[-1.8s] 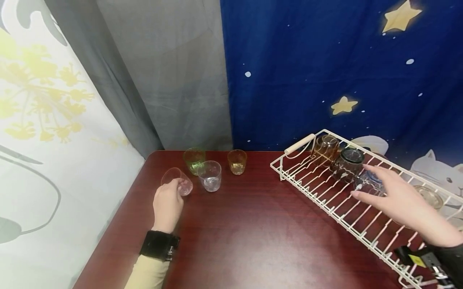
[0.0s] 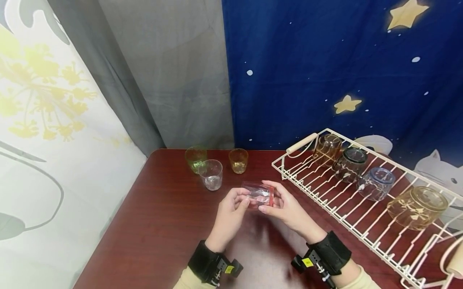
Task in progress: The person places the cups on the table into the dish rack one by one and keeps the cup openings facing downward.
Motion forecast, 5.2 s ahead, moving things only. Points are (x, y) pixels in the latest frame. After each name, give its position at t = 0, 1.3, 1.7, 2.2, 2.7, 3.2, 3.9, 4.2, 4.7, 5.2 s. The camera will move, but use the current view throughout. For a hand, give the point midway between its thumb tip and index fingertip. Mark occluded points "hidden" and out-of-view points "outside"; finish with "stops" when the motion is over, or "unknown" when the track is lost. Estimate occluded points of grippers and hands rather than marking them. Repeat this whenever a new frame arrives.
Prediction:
pink glass: (258, 196) (270, 176) (284, 163) (302, 156) (306, 160) (301, 166) (299, 166) (300, 165) (304, 171) (304, 171)
clear glass: (211, 175) (211, 175) (211, 175) (212, 171) (212, 172) (211, 172) (211, 172) (211, 173) (214, 174) (228, 169)
left hand: (253, 196) (249, 184) (235, 175) (225, 173) (224, 176) (221, 181) (220, 181) (219, 182) (220, 178) (229, 171)
right hand: (265, 195) (276, 172) (289, 158) (306, 151) (310, 156) (305, 160) (303, 161) (303, 161) (305, 148) (277, 152)

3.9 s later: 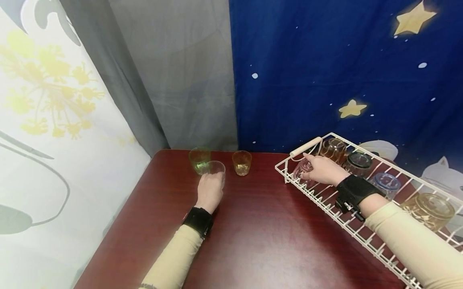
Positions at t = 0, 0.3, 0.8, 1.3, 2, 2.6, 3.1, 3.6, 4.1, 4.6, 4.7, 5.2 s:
clear glass: (215, 173) (215, 174) (217, 175) (232, 170) (249, 179) (253, 179) (259, 175) (265, 168) (292, 165) (323, 172) (327, 175) (336, 182)
left hand: (223, 182) (222, 183) (224, 180) (233, 172) (244, 181) (247, 180) (249, 179) (253, 174) (232, 167) (216, 166) (213, 165) (206, 163)
right hand: (307, 164) (306, 165) (309, 151) (281, 155) (262, 176) (264, 175) (268, 170) (274, 164) (300, 159) (329, 163) (332, 165) (341, 172)

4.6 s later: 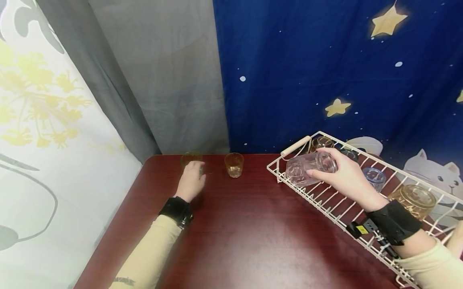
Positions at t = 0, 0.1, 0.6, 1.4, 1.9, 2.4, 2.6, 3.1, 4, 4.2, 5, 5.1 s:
clear glass: (312, 168) (315, 170) (325, 178) (320, 184) stops
green glass: (192, 161) (193, 162) (194, 164) (193, 165) (194, 165) (193, 165) (193, 166) (196, 169) (236, 187) (243, 192) (255, 193) (256, 193)
left hand: (208, 169) (205, 168) (198, 167) (199, 168) (198, 167) (197, 167) (197, 169) (201, 171) (238, 192) (244, 195) (252, 198) (253, 199)
right hand: (317, 160) (321, 162) (329, 168) (321, 175) (318, 177) (317, 177) (318, 176) (310, 168) (269, 183) (267, 188) stops

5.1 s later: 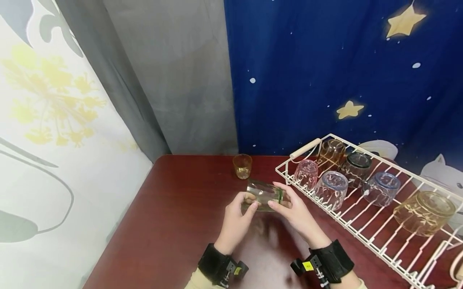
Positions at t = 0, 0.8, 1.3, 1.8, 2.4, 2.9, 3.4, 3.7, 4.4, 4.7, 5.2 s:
green glass: (264, 196) (277, 189) (300, 182) (331, 179) (357, 184) (371, 202) (367, 208) (364, 214) (364, 215) (367, 212) (367, 212)
small yellow glass: (242, 166) (242, 166) (242, 166) (242, 166) (244, 163) (244, 165) (243, 165) (244, 165) (240, 167) (238, 166) (253, 167)
left hand: (261, 201) (263, 198) (255, 180) (251, 172) (253, 166) (252, 170) (248, 172) (248, 171) (242, 172) (241, 170) (251, 170)
right hand: (276, 193) (287, 183) (307, 174) (334, 171) (363, 175) (372, 191) (366, 196) (361, 203) (360, 203) (358, 192) (322, 183)

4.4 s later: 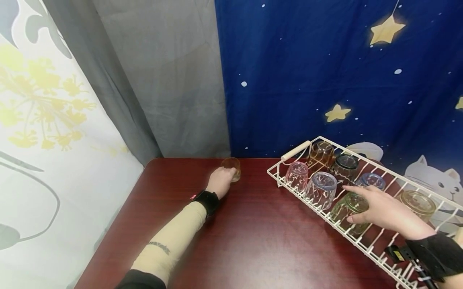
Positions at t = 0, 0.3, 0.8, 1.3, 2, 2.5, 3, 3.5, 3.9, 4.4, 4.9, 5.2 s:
small yellow glass: (231, 169) (230, 168) (244, 168) (254, 189) (263, 203) (264, 204) (270, 204) (284, 197) (321, 193) (393, 213) (393, 235) (390, 237)
left hand: (234, 174) (233, 172) (243, 172) (250, 192) (259, 207) (262, 209) (265, 211) (262, 208) (250, 209) (233, 208) (231, 209) unknown
right hand: (347, 202) (345, 192) (311, 184) (285, 186) (278, 198) (273, 200) (281, 199) (299, 194) (330, 188) (400, 204) (393, 224) (389, 229)

